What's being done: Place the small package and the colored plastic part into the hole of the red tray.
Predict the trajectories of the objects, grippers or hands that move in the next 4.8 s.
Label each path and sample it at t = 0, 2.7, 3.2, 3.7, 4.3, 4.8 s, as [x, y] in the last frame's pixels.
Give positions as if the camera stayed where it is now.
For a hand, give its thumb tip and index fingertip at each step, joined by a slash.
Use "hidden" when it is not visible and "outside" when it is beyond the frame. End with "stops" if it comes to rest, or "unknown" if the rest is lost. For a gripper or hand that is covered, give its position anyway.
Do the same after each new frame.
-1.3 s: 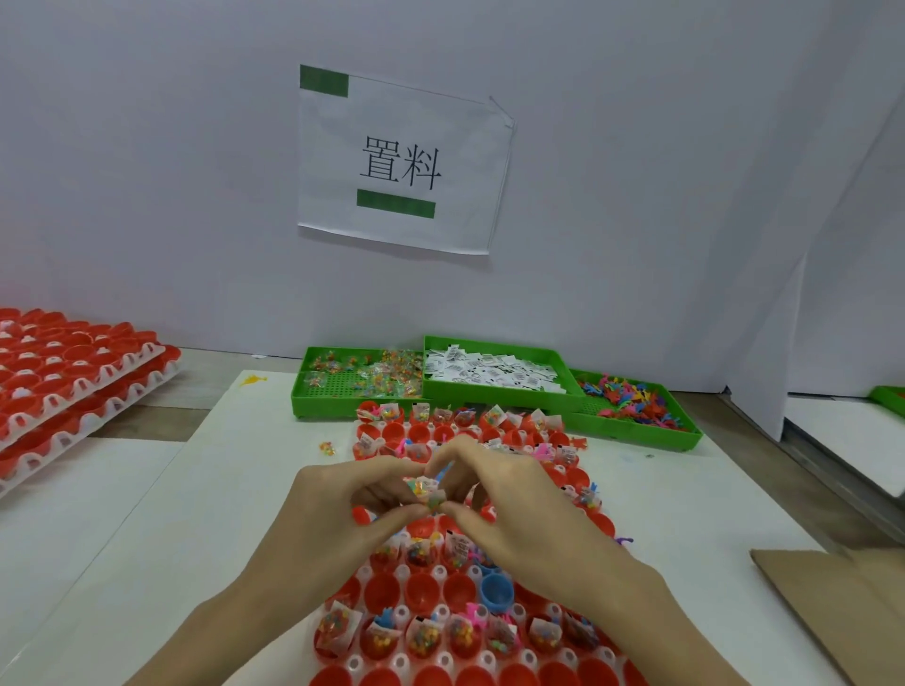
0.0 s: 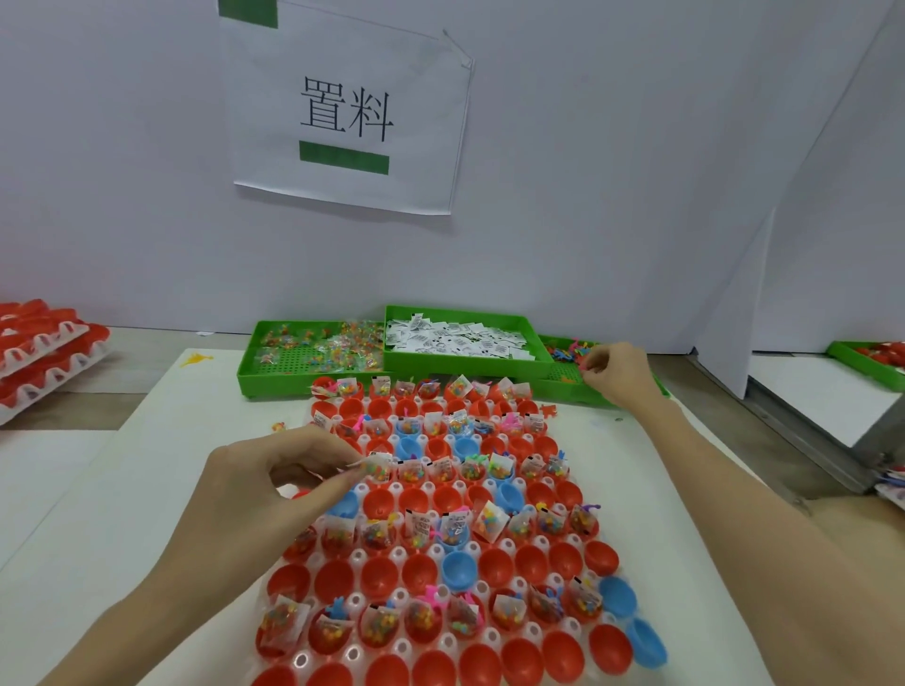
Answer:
red tray filled with packages and toys: [441, 526] [441, 526] [441, 526] [441, 526] [443, 527] [479, 556]
small clear package with white slip: [356, 465] hidden [614, 594] stops
right hand: [588, 375]/[584, 372] [627, 610]/[625, 590] [627, 594]/[622, 598] [650, 559]/[647, 564] [589, 497]/[572, 496] [625, 538]/[617, 535]

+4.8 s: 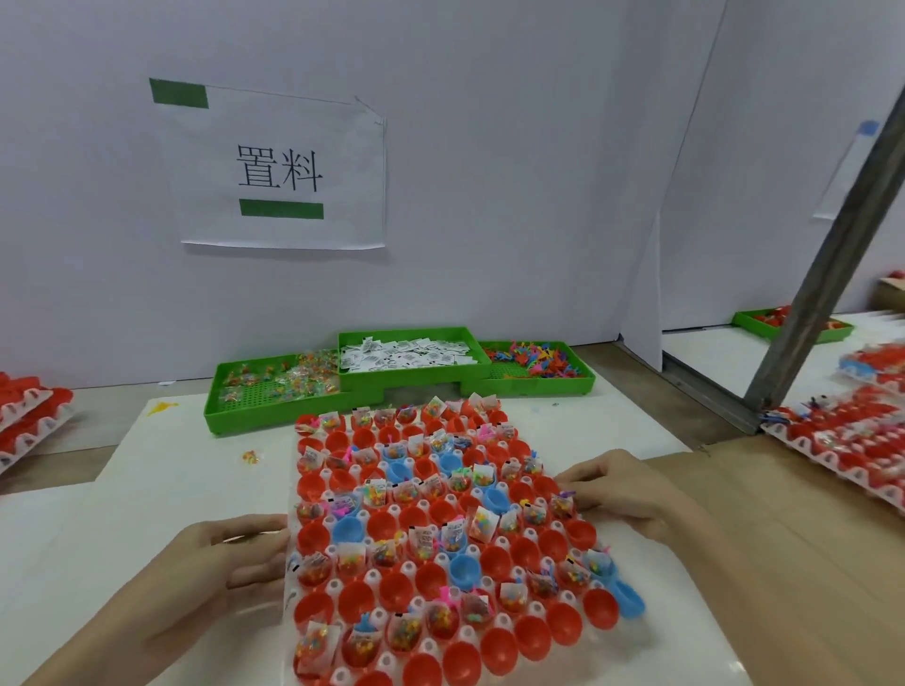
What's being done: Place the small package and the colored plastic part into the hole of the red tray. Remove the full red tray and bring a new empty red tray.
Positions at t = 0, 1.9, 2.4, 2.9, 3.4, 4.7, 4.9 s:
red tray filled with packages and toys: [431, 526] [779, 531] [616, 435] stops
empty red tray: [18, 399] [18, 399] [18, 399] [18, 399] outside [293, 457] [394, 499]
left hand: [291, 549]/[296, 532] [672, 553]/[657, 541] [255, 502]/[262, 517] outside outside [184, 397]/[189, 438] [280, 450]/[286, 504]
right hand: [557, 497]/[551, 496] [839, 426]/[841, 414] [450, 415]/[449, 434] [29, 465]/[10, 479] outside [428, 431]/[422, 425] [516, 471]/[508, 464]

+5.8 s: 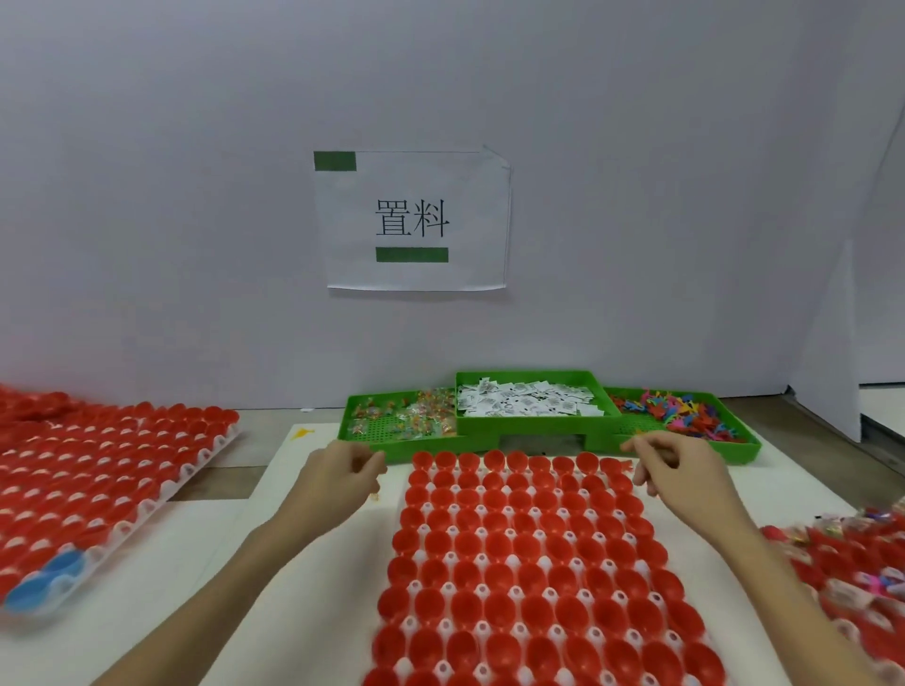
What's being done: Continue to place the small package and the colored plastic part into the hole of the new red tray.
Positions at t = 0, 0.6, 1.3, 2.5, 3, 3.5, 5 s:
small clear package with white slip: hidden [404, 426] [407, 433] [405, 455] [406, 457] [406, 450] [458, 497]
left hand: [378, 452]/[383, 476] [416, 433]/[401, 430] [411, 436]/[413, 429] [409, 459]/[405, 456] [409, 460]/[405, 456] [409, 456]/[403, 444] [452, 511]/[456, 491]
right hand: [637, 442]/[623, 455] [645, 434]/[627, 446] [637, 437]/[619, 449] [524, 410]/[526, 409] [528, 402]/[536, 405] [523, 393]/[523, 395] [622, 428]/[609, 419]

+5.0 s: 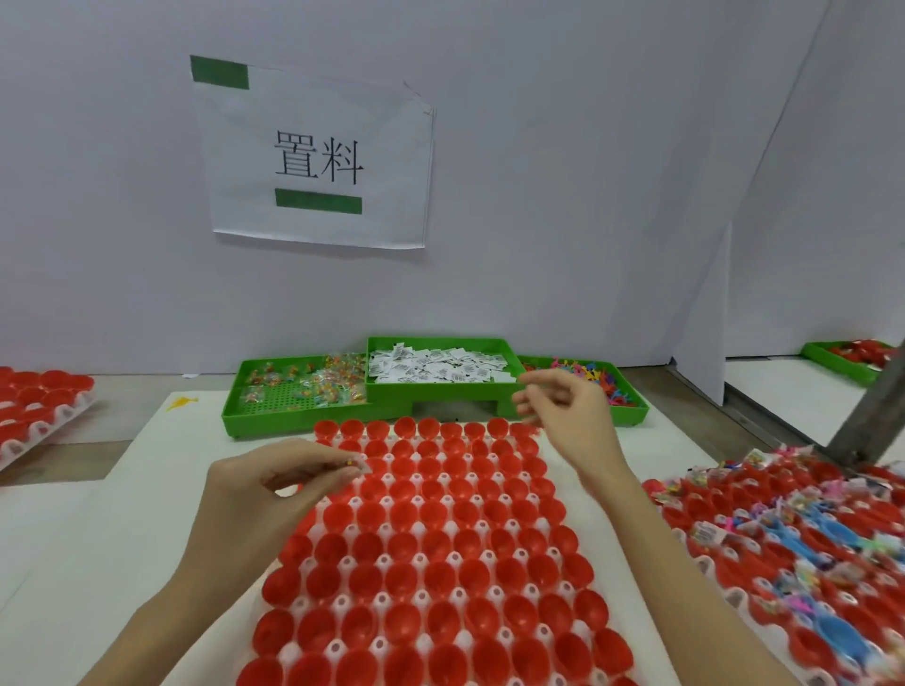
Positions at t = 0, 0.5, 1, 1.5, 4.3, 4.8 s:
small clear package with white slip: [359, 465] [347, 461] [346, 461] [348, 466] [319, 424] [318, 424]
left hand: [352, 481]/[357, 460] [341, 475]/[343, 453] [336, 473]/[341, 452] [345, 476]/[348, 456] [281, 466]/[311, 452] [282, 468]/[314, 459]
right hand: [532, 392]/[520, 383] [544, 375]/[552, 376] [546, 388]/[559, 387] [526, 371]/[527, 370] [320, 421]/[326, 418] [315, 425]/[325, 419]

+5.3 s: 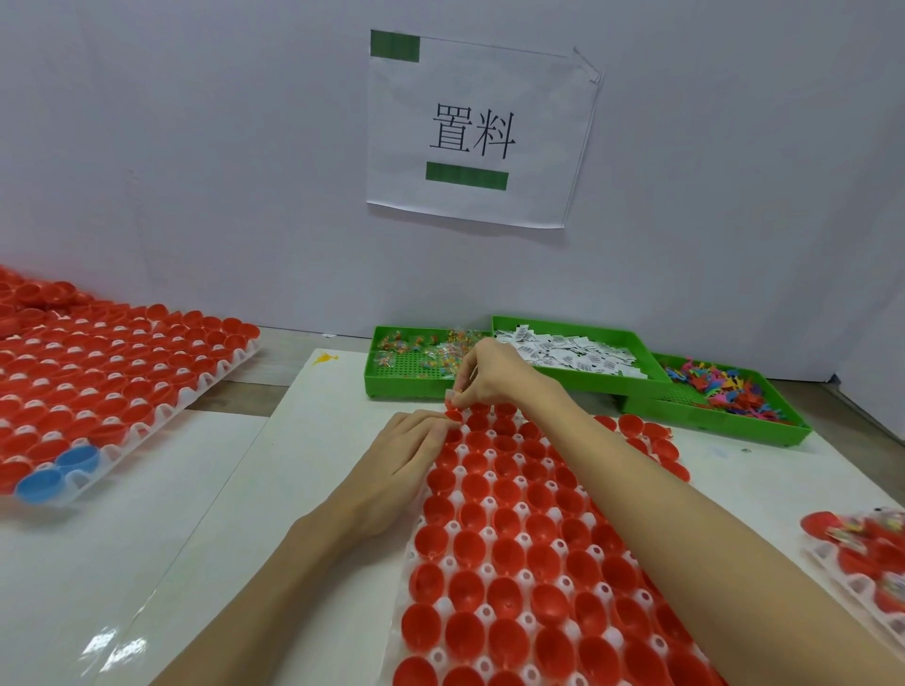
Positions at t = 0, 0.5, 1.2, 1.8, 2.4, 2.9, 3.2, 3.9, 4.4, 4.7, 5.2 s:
small clear package with white slip: hidden hidden hidden hidden [454, 355] [475, 404] [477, 439] [476, 439] [474, 442] [485, 438] [531, 466]
right hand: [450, 399]/[457, 395] [474, 362]/[477, 368] [673, 399]/[645, 415] [670, 397]/[649, 416] [674, 395]/[652, 417] [656, 409]/[639, 424] [624, 393]/[610, 385] [574, 367]/[589, 364] [591, 354]/[589, 363] [568, 351]/[572, 350] [535, 466]/[523, 460]

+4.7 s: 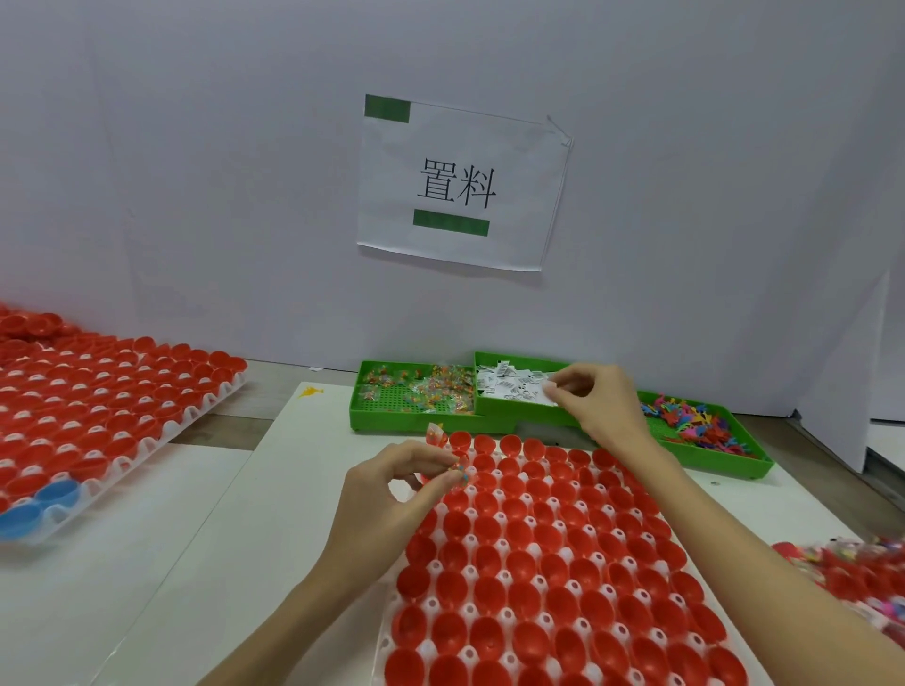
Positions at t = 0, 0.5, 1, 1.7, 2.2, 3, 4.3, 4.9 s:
small clear package with white slip: [465, 471] [515, 498] [512, 491] [496, 490] [493, 496] [518, 512] [459, 445] [461, 443]
red plastic part: hidden hidden hidden [677, 422] [669, 406] hidden hidden hidden
left hand: [458, 474]/[458, 459] [499, 507]/[506, 488] [491, 499]/[503, 481] [479, 498]/[491, 485] [477, 497]/[488, 481] [499, 509]/[506, 490] [464, 477]/[477, 468] [452, 469]/[474, 460]
right hand: [545, 387]/[548, 386] [511, 499]/[500, 493] [610, 394]/[596, 398] [663, 435]/[674, 438] [670, 402]/[670, 404] [510, 499]/[500, 497] [456, 437]/[460, 433] [462, 411]/[467, 417]

